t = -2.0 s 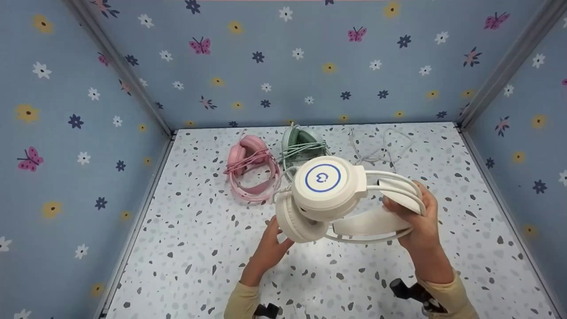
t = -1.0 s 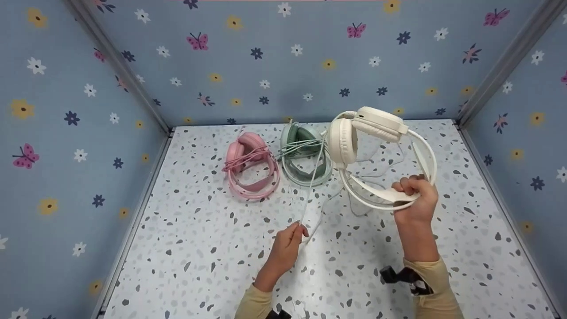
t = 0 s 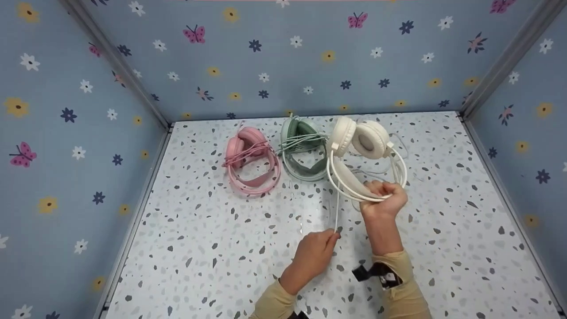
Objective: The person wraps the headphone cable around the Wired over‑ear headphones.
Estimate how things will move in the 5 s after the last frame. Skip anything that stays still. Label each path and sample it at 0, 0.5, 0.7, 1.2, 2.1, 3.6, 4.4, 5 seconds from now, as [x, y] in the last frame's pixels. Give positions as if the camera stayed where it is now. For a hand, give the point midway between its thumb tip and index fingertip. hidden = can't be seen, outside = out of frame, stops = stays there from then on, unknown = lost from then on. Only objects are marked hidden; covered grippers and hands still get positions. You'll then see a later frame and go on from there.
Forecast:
white over-ear headphones: [365, 155] [365, 154] [366, 155] [367, 158] [367, 190] [363, 208] [382, 162] [414, 140]
white headphone cable: [337, 214] [331, 212] [329, 211] [336, 213] [320, 203] [319, 188] [328, 200] [352, 192]
left hand: [329, 235] [319, 234] [318, 233] [315, 234] [297, 198] [309, 188] [301, 222] [298, 237]
right hand: [380, 186] [391, 175] [392, 172] [394, 168] [390, 172] [400, 185] [422, 168] [451, 159]

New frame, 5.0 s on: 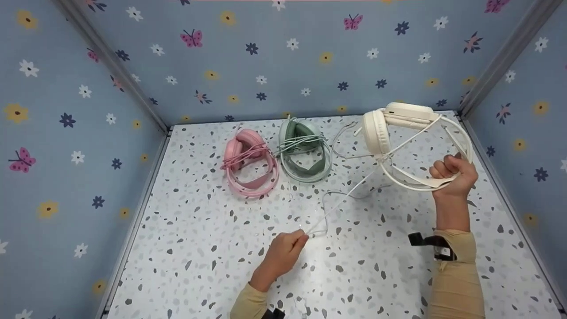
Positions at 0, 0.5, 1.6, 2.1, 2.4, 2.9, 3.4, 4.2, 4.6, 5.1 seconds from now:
white over-ear headphones: [410, 140] [400, 145] [366, 219] [361, 244] [373, 222] [389, 170] [379, 146] [406, 136] [420, 127] [427, 134]
white headphone cable: [350, 192] [348, 197] [326, 204] [329, 194] [330, 178] [324, 186] [335, 185] [348, 186] [367, 187] [360, 187]
left hand: [296, 239] [295, 234] [292, 186] [281, 172] [281, 182] [294, 206] [294, 225] [287, 238] [316, 264] [284, 232]
right hand: [448, 158] [430, 146] [371, 187] [376, 195] [395, 182] [415, 166] [417, 157] [443, 149] [452, 136] [457, 141]

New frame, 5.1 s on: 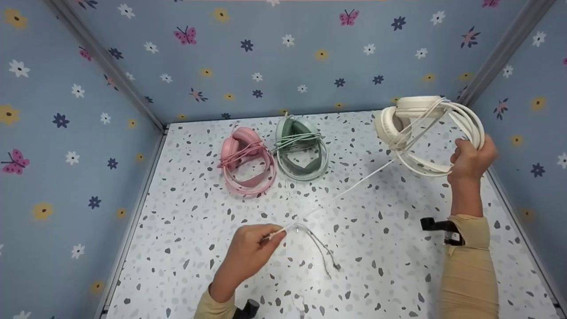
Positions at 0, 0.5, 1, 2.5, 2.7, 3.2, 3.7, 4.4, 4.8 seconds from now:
white over-ear headphones: [423, 131] [387, 165] [372, 203] [376, 140] [388, 133] [381, 140] [387, 143] [399, 141] [386, 188]
white headphone cable: [356, 185] [322, 193] [309, 188] [338, 165] [357, 156] [351, 167] [353, 179] [353, 183] [335, 213]
left hand: [280, 231] [254, 186] [254, 157] [288, 216] [288, 225] [291, 232] [288, 237] [254, 226] [241, 197]
right hand: [453, 138] [411, 148] [379, 176] [409, 158] [417, 154] [415, 152] [416, 147] [428, 139] [402, 162]

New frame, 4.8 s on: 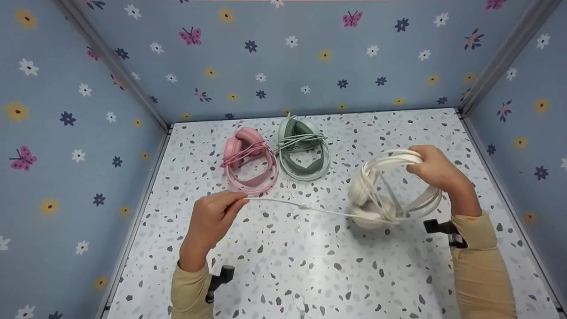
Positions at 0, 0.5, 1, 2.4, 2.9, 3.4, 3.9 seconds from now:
white over-ear headphones: [388, 189] [363, 223] [356, 204] [336, 165] [332, 168] [342, 178] [346, 170]
white headphone cable: [337, 213] [326, 209] [350, 168] [331, 166] [330, 167] [338, 172] [341, 163]
left hand: [243, 195] [244, 149] [282, 174] [307, 192] [307, 194] [311, 193] [313, 178]
right hand: [404, 163] [374, 188] [384, 179] [363, 180] [353, 191] [356, 201] [359, 195]

